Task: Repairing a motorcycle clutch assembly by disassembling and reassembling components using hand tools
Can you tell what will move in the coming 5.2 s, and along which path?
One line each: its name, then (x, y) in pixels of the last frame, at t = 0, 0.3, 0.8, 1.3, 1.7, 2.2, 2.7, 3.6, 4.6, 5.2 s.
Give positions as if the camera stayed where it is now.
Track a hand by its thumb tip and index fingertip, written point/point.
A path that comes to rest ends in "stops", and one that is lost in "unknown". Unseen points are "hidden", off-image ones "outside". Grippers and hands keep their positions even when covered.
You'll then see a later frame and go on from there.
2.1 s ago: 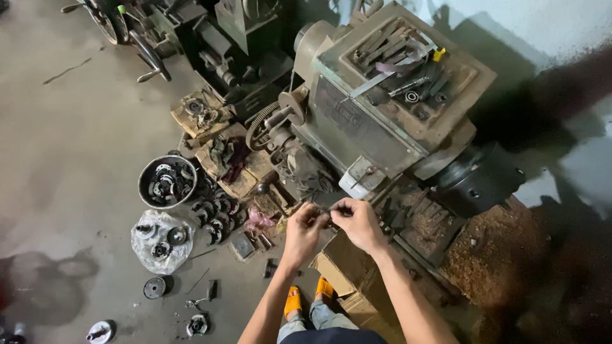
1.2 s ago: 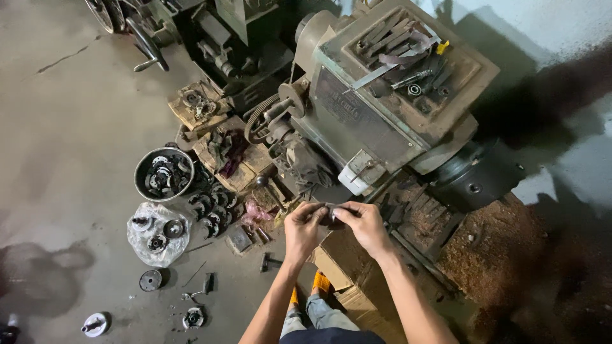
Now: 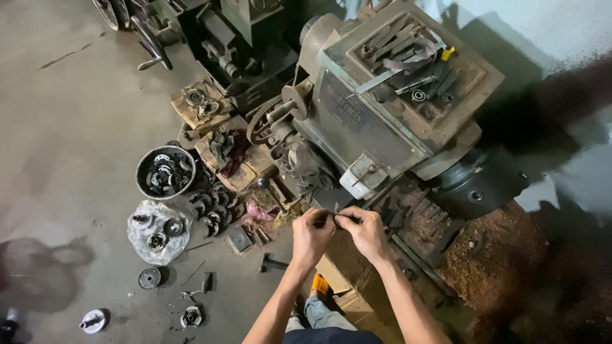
small clear plastic parts bag: (333, 216) (335, 216) (330, 212) (344, 193) (341, 205) (328, 207) (325, 216) (318, 227) (324, 225) (327, 231)
left hand: (332, 218)/(334, 219) (331, 220)/(333, 221) (326, 213)/(327, 217) (319, 193)/(311, 185) (333, 206)/(335, 202) (322, 204)/(321, 205) (322, 220)/(319, 217) (317, 230)/(319, 227) (311, 222)/(327, 233) (318, 227)/(325, 227)
right hand: (336, 220)/(333, 220) (339, 222)/(336, 222) (341, 216)/(334, 213) (341, 205)/(340, 198) (344, 216)/(348, 208) (335, 222)/(336, 218) (336, 226)/(339, 228) (332, 229)/(331, 223) (332, 228)/(331, 222) (335, 230)/(336, 229)

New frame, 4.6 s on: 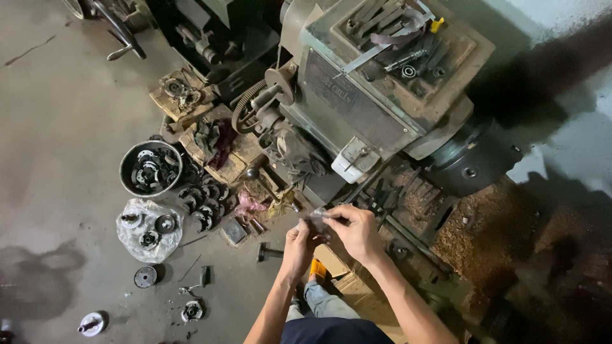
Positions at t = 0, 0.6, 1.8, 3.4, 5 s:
left hand: (303, 216)/(320, 226) (311, 221)/(318, 220) (326, 221)/(322, 221) (277, 156)/(275, 154) unknown
right hand: (325, 222)/(323, 216) (329, 223)/(329, 222) (326, 220)/(324, 217) (354, 207)/(350, 206) unknown

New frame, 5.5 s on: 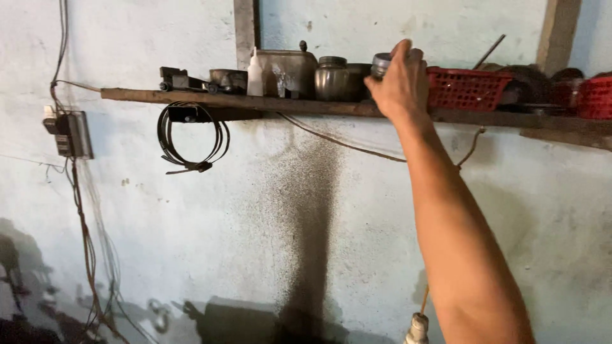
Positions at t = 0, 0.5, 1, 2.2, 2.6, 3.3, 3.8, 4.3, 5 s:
clear jar of small dark parts: (381, 74) (234, 320) outside outside outside outside outside outside outside
blue jar lid: (382, 59) (270, 302) outside outside outside outside stops
right hand: (369, 76)/(399, 50) (257, 333)/(264, 266) outside outside outside outside outside outside outside

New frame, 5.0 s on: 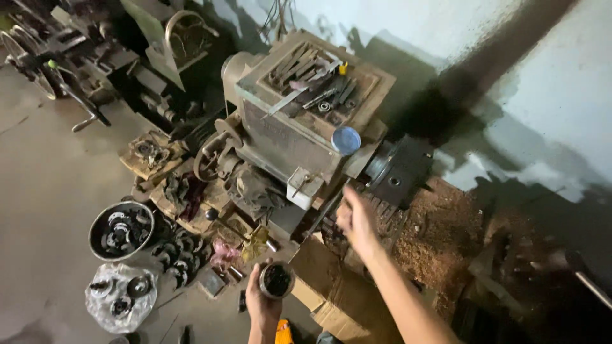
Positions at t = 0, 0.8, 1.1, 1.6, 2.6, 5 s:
clear jar of small dark parts: (276, 280) (277, 263) (271, 271) (267, 265) (275, 261) hidden
blue jar lid: (346, 140) (286, 254) (271, 265) (272, 265) (283, 261) hidden
left hand: (256, 269)/(263, 262) (257, 254)/(265, 249) (255, 257)/(264, 252) (250, 251)/(259, 249) (261, 243)/(267, 247) unknown
right hand: (344, 190)/(344, 203) (299, 259)/(299, 251) (282, 280)/(284, 268) (283, 284)/(284, 245) (287, 274)/(294, 244) unknown

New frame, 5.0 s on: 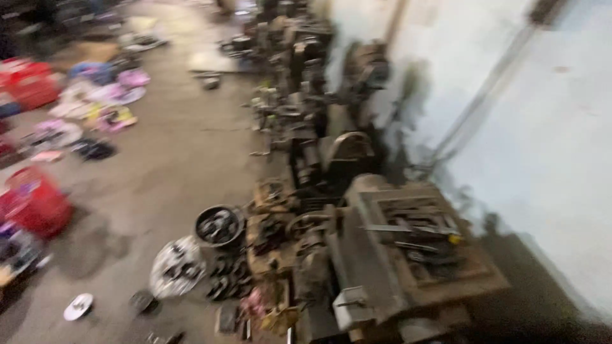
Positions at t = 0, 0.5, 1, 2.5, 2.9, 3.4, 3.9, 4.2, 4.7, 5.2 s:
metal pliers: (135, 320) (135, 320) (135, 320) (135, 320) (138, 312) (140, 305) (161, 312) (153, 325) (147, 321) (144, 329)

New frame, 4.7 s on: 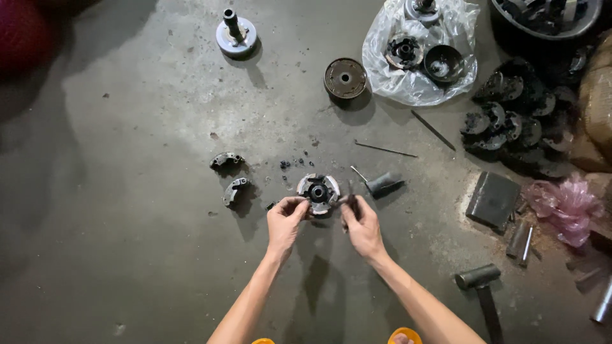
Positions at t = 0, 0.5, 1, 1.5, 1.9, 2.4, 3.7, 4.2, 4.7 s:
metal pliers: (351, 201) (323, 208) (321, 208) (323, 212) (337, 208) (337, 206) (361, 196) (355, 204) (353, 206)
round clutch assembly with shoes: (318, 193) (318, 193) (318, 193) (318, 193) (318, 193) (318, 193) (326, 212) (329, 210) (329, 204)
left hand: (306, 203)/(304, 201) (312, 206)/(312, 203) (315, 207)/(315, 205) (318, 209)/(317, 208) (315, 212)/(315, 212) (328, 221)/(328, 218) (322, 192)/(320, 191) (328, 188)/(324, 190) (325, 193)/(326, 186)
right hand: (343, 204)/(339, 207) (326, 219)/(331, 237) (327, 217)/(334, 237) (326, 220)/(331, 241) (325, 217)/(328, 217) (330, 217)/(335, 222) (358, 206)/(360, 218) (357, 212)/(351, 216) (355, 195)/(352, 205)

